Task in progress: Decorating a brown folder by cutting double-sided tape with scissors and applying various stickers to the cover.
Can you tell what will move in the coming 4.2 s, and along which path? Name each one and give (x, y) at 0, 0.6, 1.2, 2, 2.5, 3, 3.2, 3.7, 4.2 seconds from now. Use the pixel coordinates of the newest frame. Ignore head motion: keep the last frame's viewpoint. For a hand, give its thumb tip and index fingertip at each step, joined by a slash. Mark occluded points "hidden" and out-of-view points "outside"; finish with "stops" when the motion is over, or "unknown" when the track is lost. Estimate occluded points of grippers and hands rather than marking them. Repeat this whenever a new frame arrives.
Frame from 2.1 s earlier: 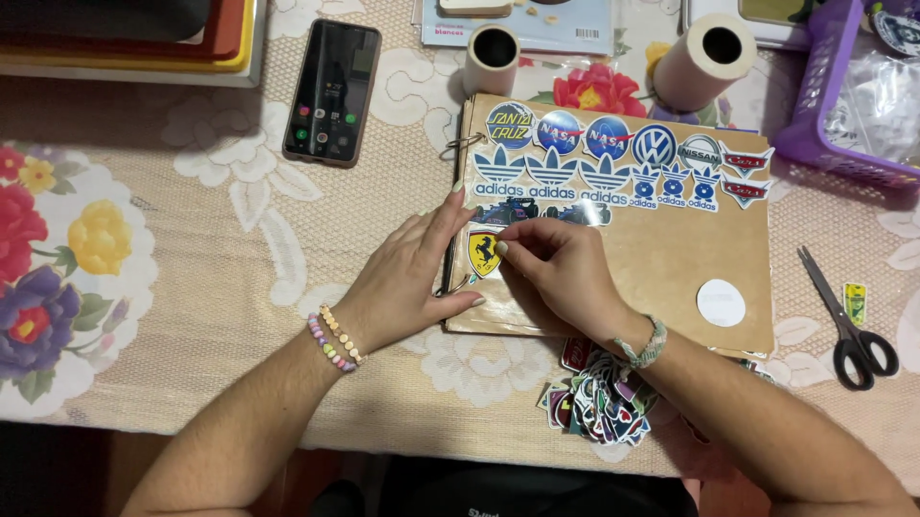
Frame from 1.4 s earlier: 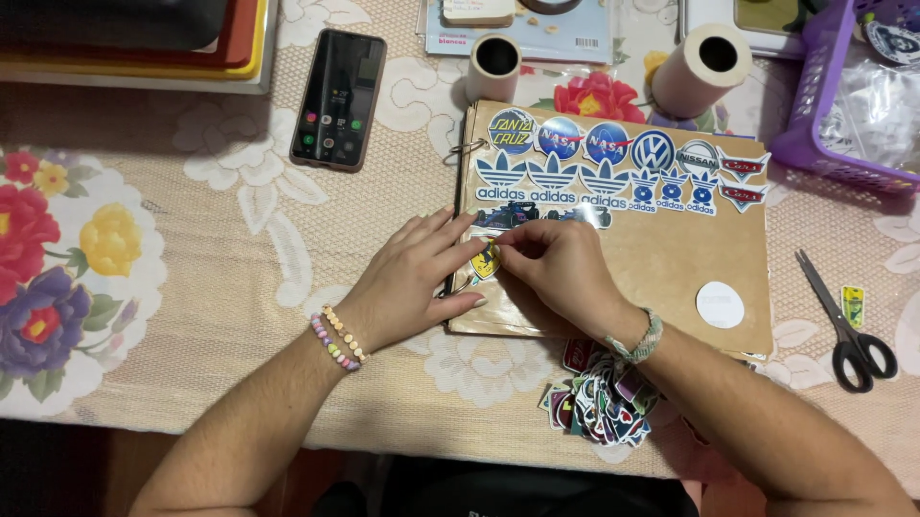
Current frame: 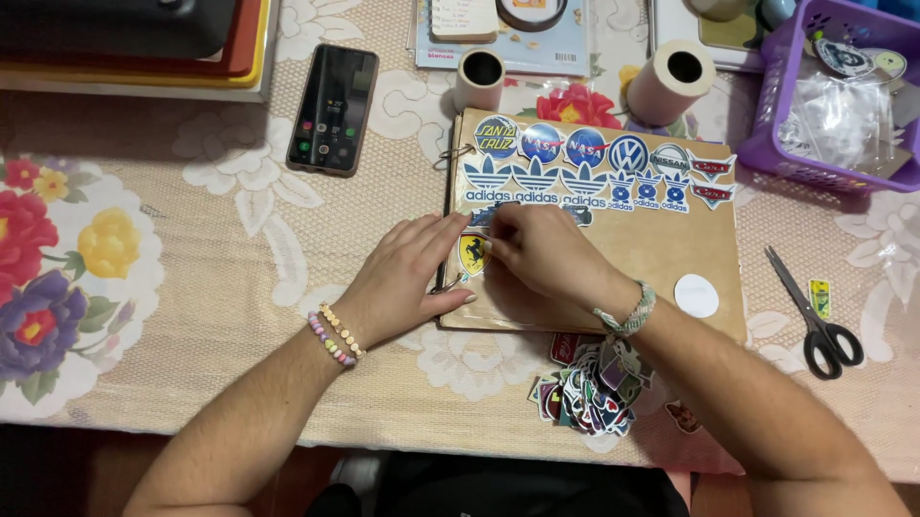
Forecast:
left hand: (466, 298)/(468, 217) (467, 297)/(467, 217) (479, 299)/(476, 245) (436, 268)/(421, 189) (629, 199)/(625, 202) (764, 156)/(745, 160) (768, 162)/(753, 167) stops
right hand: (490, 244)/(495, 239) (490, 241)/(496, 239) (510, 286)/(514, 267) (816, 410)/(788, 357) (854, 231)/(862, 211) (871, 225)/(899, 206) (835, 228)/(856, 207) (863, 223)/(897, 183) (880, 215)/(916, 167)

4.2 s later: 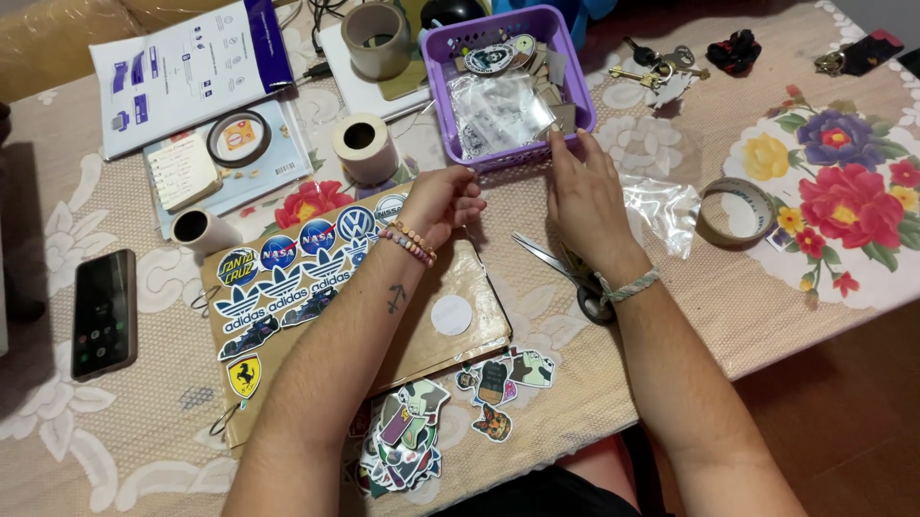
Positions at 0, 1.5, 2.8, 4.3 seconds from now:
small piece of double-sided tape: hidden hidden (328, 388) (348, 409)
left hand: (474, 173)/(472, 179) (295, 426)/(302, 426) (326, 399)/(261, 309) (337, 422)/(338, 409)
right hand: (560, 179)/(554, 133) (371, 373)/(372, 369) (347, 389)/(339, 386) (363, 405)/(359, 391)

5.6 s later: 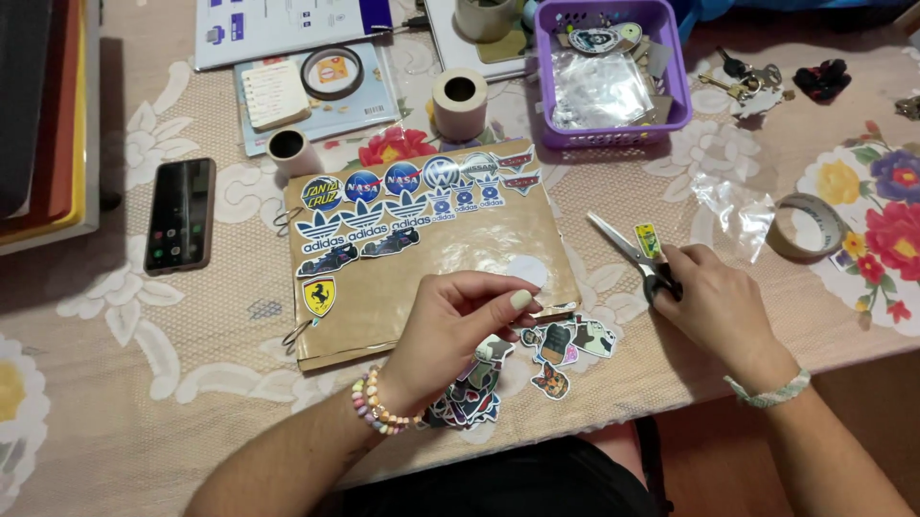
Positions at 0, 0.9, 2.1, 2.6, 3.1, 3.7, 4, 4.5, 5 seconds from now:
round green and orange sticker with white back: (528, 271) (528, 271) (528, 271) (528, 271) (528, 271) (528, 271) (528, 271) (525, 273) (545, 284)
black-handled scissors: (644, 266) (566, 344) (555, 383) (647, 267) (638, 262) stops
left hand: (524, 301)/(536, 292) (535, 302)/(545, 294) (502, 328)/(496, 272) (355, 337)/(334, 304) (384, 355)/(379, 321) (429, 390)/(444, 349) (460, 398)/(466, 336) (392, 389)/(386, 347) (436, 354)/(427, 322)
right hand: (658, 290)/(664, 254) (538, 386)/(553, 338) (592, 427)/(537, 427) (648, 302)/(657, 250) (472, 331)/(465, 311) (460, 359)/(438, 344) (497, 350)/(480, 340) (540, 292)/(536, 267) (557, 295)/(535, 279)

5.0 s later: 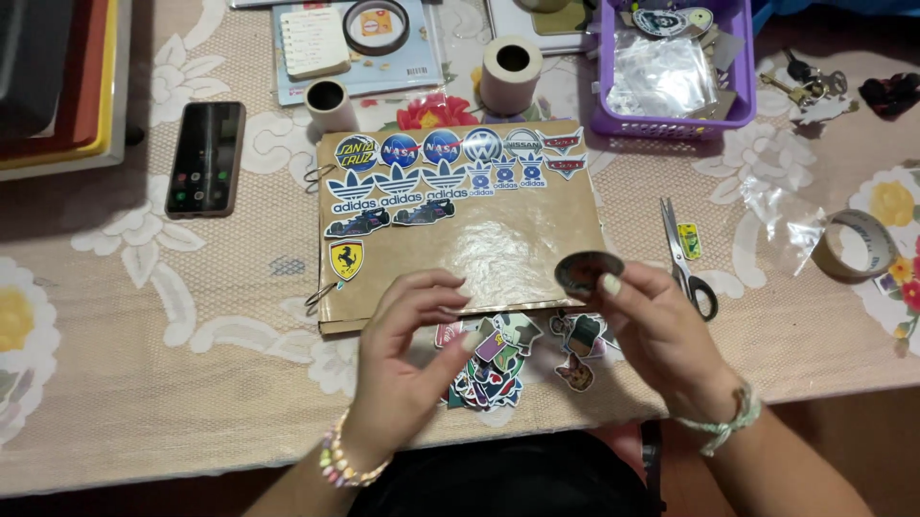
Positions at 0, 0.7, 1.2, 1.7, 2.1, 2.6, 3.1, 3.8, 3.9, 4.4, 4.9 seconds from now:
round green and orange sticker with white back: (588, 274) (514, 354) (417, 272) (391, 261) (391, 259) (383, 257) (379, 256) (382, 251) (383, 252) (379, 255) (373, 253)
left hand: (476, 334)/(471, 299) (498, 358)/(502, 348) (380, 312)/(307, 262) (374, 300)/(312, 231) (373, 304)/(318, 240) (374, 304)/(346, 250) (372, 303)/(346, 247) (371, 302)/(342, 246) (370, 303)/(339, 247) (372, 302)/(343, 246) (369, 302)/(347, 245)
right hand: (603, 287)/(580, 268) (520, 355)/(523, 325) (427, 261)/(427, 216) (395, 250)/(404, 212) (394, 251)/(401, 213) (394, 245)/(393, 209) (397, 249)/(393, 216) (399, 244)/(396, 216) (401, 245)/(398, 217) (391, 246)/(393, 215) (389, 263)/(389, 265)

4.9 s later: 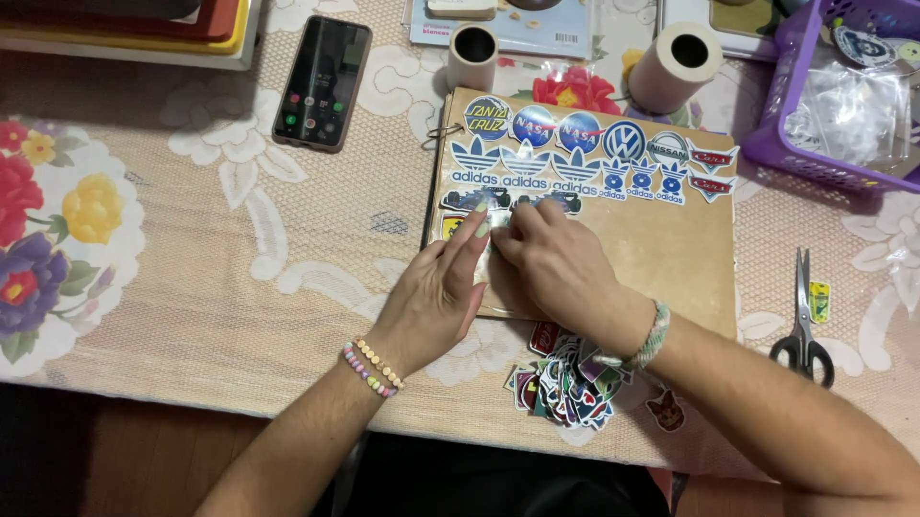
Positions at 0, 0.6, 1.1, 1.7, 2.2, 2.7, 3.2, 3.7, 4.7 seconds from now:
left hand: (479, 281)/(491, 221) (514, 417)/(522, 252) (655, 515)/(644, 348) (664, 391)/(664, 377) (721, 469)/(724, 437) (726, 429)/(728, 404) (637, 417)/(621, 352) (638, 414)/(637, 345) (522, 356)/(517, 323)
right hand: (508, 245)/(502, 246) (613, 341)/(616, 319) (750, 406)/(715, 375) (734, 395)/(731, 399) (704, 403)/(703, 410) (709, 397)/(707, 402) (701, 458)/(693, 430) outside/(897, 350) outside/(919, 403)

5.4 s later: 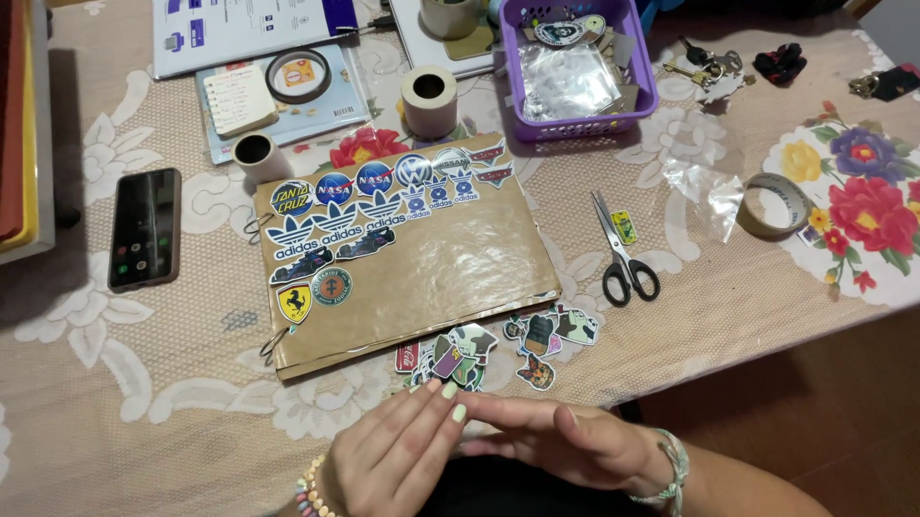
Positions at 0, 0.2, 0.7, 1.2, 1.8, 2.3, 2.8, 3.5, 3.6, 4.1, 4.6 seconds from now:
left hand: (449, 447)/(460, 418) (442, 444)/(451, 413) (444, 395)/(456, 359) (445, 385)/(454, 377) (303, 429)/(303, 426) (210, 447)/(191, 463) (204, 453)/(203, 451) (171, 408)/(165, 400) (266, 430)/(270, 399) (463, 407)/(468, 418) (444, 427)/(449, 406)
right hand: (561, 413)/(463, 406) (551, 412)/(458, 404) (536, 383)/(429, 368) (503, 451)/(437, 374) (542, 283)/(534, 258) (623, 131)/(616, 139) (614, 121)/(612, 128) (648, 129)/(604, 130) (658, 220)/(574, 202) (646, 416)/(498, 390) (535, 343)/(515, 337)

